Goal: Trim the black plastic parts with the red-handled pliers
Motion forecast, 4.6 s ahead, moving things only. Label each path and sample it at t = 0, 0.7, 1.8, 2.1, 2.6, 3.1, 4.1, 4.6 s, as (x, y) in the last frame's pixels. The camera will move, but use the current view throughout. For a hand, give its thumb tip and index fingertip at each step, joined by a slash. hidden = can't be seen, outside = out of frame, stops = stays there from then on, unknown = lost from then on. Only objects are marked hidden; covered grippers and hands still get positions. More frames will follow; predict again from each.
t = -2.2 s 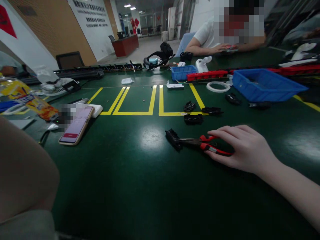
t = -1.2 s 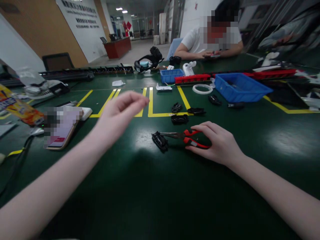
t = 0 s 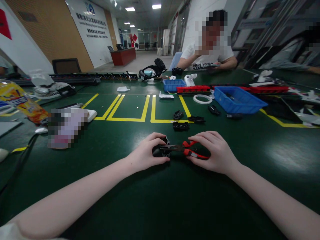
black plastic part: (165, 147) (162, 152) (166, 154) (165, 154) (166, 154) (163, 151) (160, 148) (160, 148)
left hand: (168, 159)/(167, 148) (165, 162)/(166, 149) (163, 151)/(166, 150) (163, 150)/(165, 151) (163, 152)/(167, 151) (166, 163)/(167, 149) stops

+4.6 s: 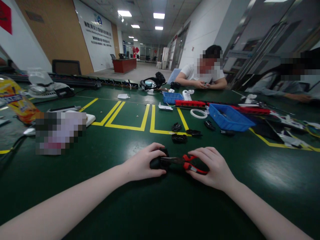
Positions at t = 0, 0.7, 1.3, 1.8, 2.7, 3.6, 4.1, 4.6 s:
black plastic part: (159, 160) (160, 162) (160, 163) (159, 164) (160, 160) (159, 156) (159, 154) (157, 154)
left hand: (164, 174)/(168, 159) (164, 175)/(169, 161) (163, 174)/(169, 160) (163, 176)/(163, 164) (160, 166)/(161, 163) (161, 160)/(162, 159) stops

